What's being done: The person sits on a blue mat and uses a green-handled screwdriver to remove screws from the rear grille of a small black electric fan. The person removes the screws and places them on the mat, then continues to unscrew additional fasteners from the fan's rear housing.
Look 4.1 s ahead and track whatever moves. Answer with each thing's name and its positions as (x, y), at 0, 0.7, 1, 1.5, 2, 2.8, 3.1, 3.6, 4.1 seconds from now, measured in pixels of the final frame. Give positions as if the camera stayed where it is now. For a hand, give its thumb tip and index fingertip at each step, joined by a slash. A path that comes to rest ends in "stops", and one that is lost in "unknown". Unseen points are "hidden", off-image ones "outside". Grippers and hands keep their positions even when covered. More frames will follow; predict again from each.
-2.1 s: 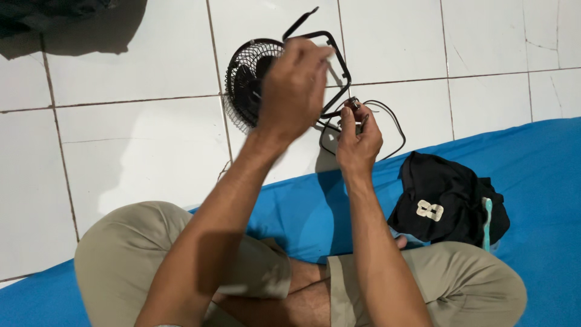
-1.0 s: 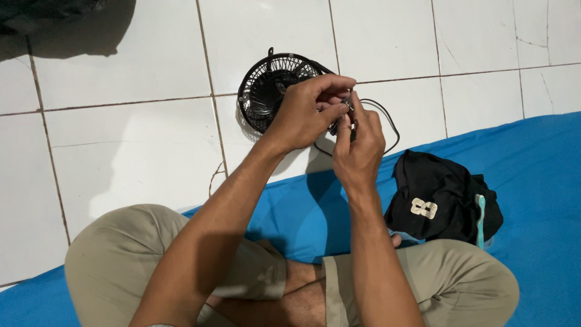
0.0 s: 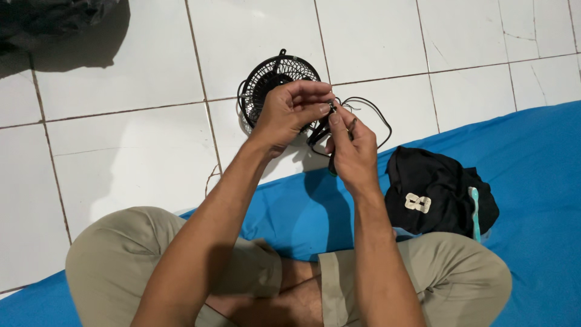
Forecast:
black bent metal fan stand: (298, 86) (293, 91) (292, 91) (289, 91) (294, 100) (340, 56) (258, 54) (177, 113) (164, 94)
green-handled screwdriver: (340, 150) (348, 147) (352, 145) (352, 147) (352, 160) (316, 161) (285, 175) (249, 201) (256, 180)
small screw with black spacer: (332, 107) (329, 111) (330, 113) (328, 116) (335, 112) (324, 122) (275, 117) hidden hidden
left hand: (326, 109)/(327, 90) (323, 114)/(325, 88) (325, 119)/(327, 92) (320, 109)/(324, 95) (337, 101)/(337, 83) (327, 112)/(330, 98) (270, 111)/(274, 93) (206, 134)/(211, 120) (201, 126)/(199, 113)
right hand: (331, 116)/(328, 103) (331, 119)/(333, 113) (331, 119)/(336, 114) (329, 124)/(335, 118) (338, 126)/(335, 129) (324, 125)/(323, 122) (282, 131)/(273, 121) (222, 171)/(217, 161) (248, 175)/(251, 159)

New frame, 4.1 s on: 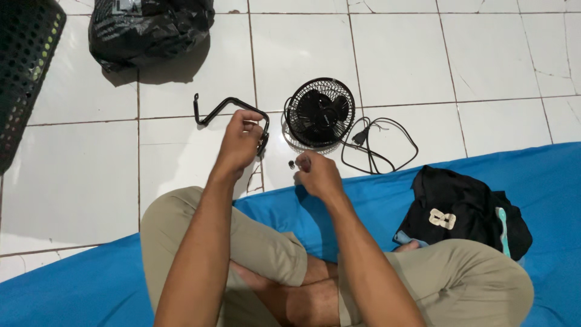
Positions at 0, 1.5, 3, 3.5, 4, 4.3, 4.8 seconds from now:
black bent metal fan stand: (236, 102) (239, 105) (245, 109) stops
green-handled screwdriver: (302, 180) (298, 171) (307, 154) (311, 153) (323, 158) (323, 161) (324, 170)
small screw with black spacer: hidden hidden (287, 138) (290, 142) (298, 127) (299, 131) (305, 136)
left hand: (260, 128)/(260, 118) (281, 142)/(277, 123) (284, 142)/(283, 122) (277, 135)/(280, 122) (280, 125)/(281, 105) (291, 136)/(289, 115) (302, 143)/(301, 130)
right hand: (296, 175)/(300, 161) (292, 165)/(296, 158) (290, 142)/(291, 139) (295, 143)/(294, 142) (305, 134)/(304, 131) (306, 136)/(304, 135) (312, 140)/(308, 139)

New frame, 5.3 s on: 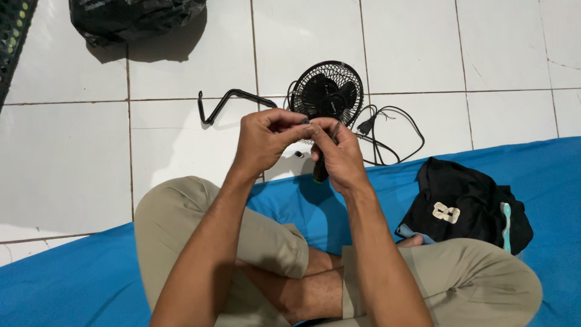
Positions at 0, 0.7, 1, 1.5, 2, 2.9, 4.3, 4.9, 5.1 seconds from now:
green-handled screwdriver: (322, 162) (330, 157) (336, 153) (345, 143) (346, 138) (341, 138) (342, 138) (345, 138) (346, 139)
left hand: (308, 128)/(305, 121) (310, 130)/(315, 116) (306, 125)/(320, 126) (304, 124)/(318, 127) (308, 121)/(316, 124) (305, 112)/(312, 124) (313, 119)/(316, 121) (308, 119)/(314, 110) (308, 117)/(315, 108)
right hand: (314, 127)/(310, 126) (318, 128)/(318, 128) (321, 130)/(330, 128) (317, 134)/(327, 123) (318, 128)/(320, 118) (317, 125)/(320, 116) (318, 125)/(323, 118) stops

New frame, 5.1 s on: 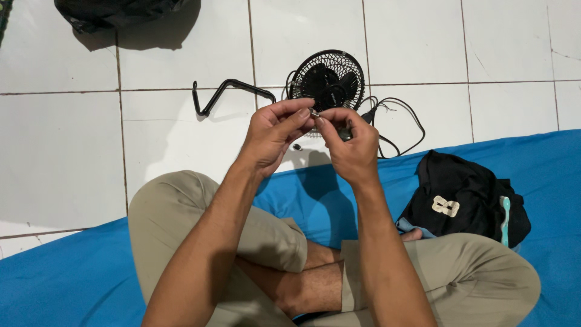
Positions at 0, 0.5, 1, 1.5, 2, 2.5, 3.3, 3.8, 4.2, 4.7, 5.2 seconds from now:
green-handled screwdriver: (343, 135) (332, 150) (331, 152) (330, 150) (336, 133) (338, 133) (347, 131) (347, 131) (344, 132) stops
left hand: (304, 112)/(311, 103) (303, 109)/(310, 103) (304, 108)/(312, 103) (306, 109)/(311, 105) (302, 107)/(310, 102) (301, 107)/(309, 102) (302, 114)/(307, 107) (302, 113)/(312, 108) (304, 109)/(315, 112) (303, 102)/(312, 112) (305, 104)/(311, 116)

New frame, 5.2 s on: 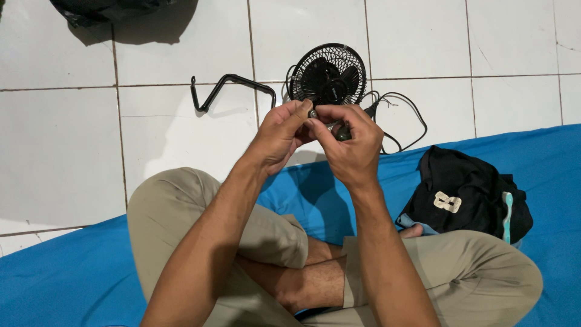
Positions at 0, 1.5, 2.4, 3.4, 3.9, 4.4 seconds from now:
green-handled screwdriver: (342, 133) (351, 131) (354, 130) (356, 139) stops
small screw with black spacer: (312, 114) (317, 118) (320, 115) (320, 111) (315, 106) (313, 101)
left hand: (306, 102)/(312, 115) (314, 101)/(311, 129) (313, 104)/(312, 121) (310, 103)/(318, 102) (308, 100)/(320, 99) (307, 102)/(316, 94)
right hand: (310, 120)/(319, 109) (319, 126)/(324, 116) (326, 121)/(330, 117) (339, 112)/(344, 105) (335, 114)/(338, 104) (340, 111)/(340, 104)

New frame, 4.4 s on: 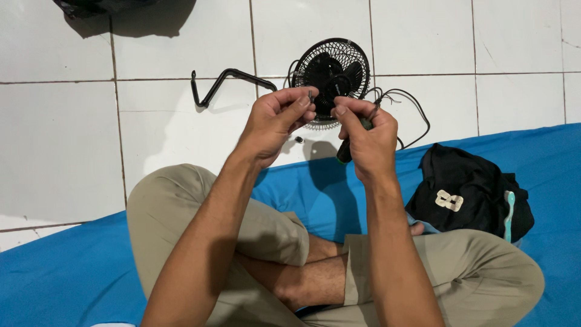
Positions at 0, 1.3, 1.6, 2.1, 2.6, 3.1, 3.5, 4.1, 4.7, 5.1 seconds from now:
green-handled screwdriver: (354, 138) (357, 127) (352, 129) (353, 129) (353, 128) (352, 128) (348, 128) (308, 141) (290, 147) (279, 134)
small screw with black spacer: (311, 98) (324, 106) (323, 107) (321, 106) (323, 103) (322, 102) (320, 107) (302, 136) (285, 140) hidden
left hand: (306, 99)/(314, 92) (314, 105)/(322, 101) (315, 106)/(322, 100) (312, 104)/(319, 99) (312, 108)/(316, 100) (315, 109)/(315, 100) (317, 116)/(314, 104) (277, 157)/(274, 150) (254, 130)/(252, 118) (272, 127)/(267, 102)
right hand: (338, 108)/(339, 102) (330, 109)/(340, 92) (330, 111)/(337, 91) (327, 112)/(327, 103) (326, 109)/(330, 99) (326, 110)/(327, 101) (325, 112)/(325, 108) (297, 143)/(303, 131) (282, 146)/(288, 137) (270, 130)/(276, 126)

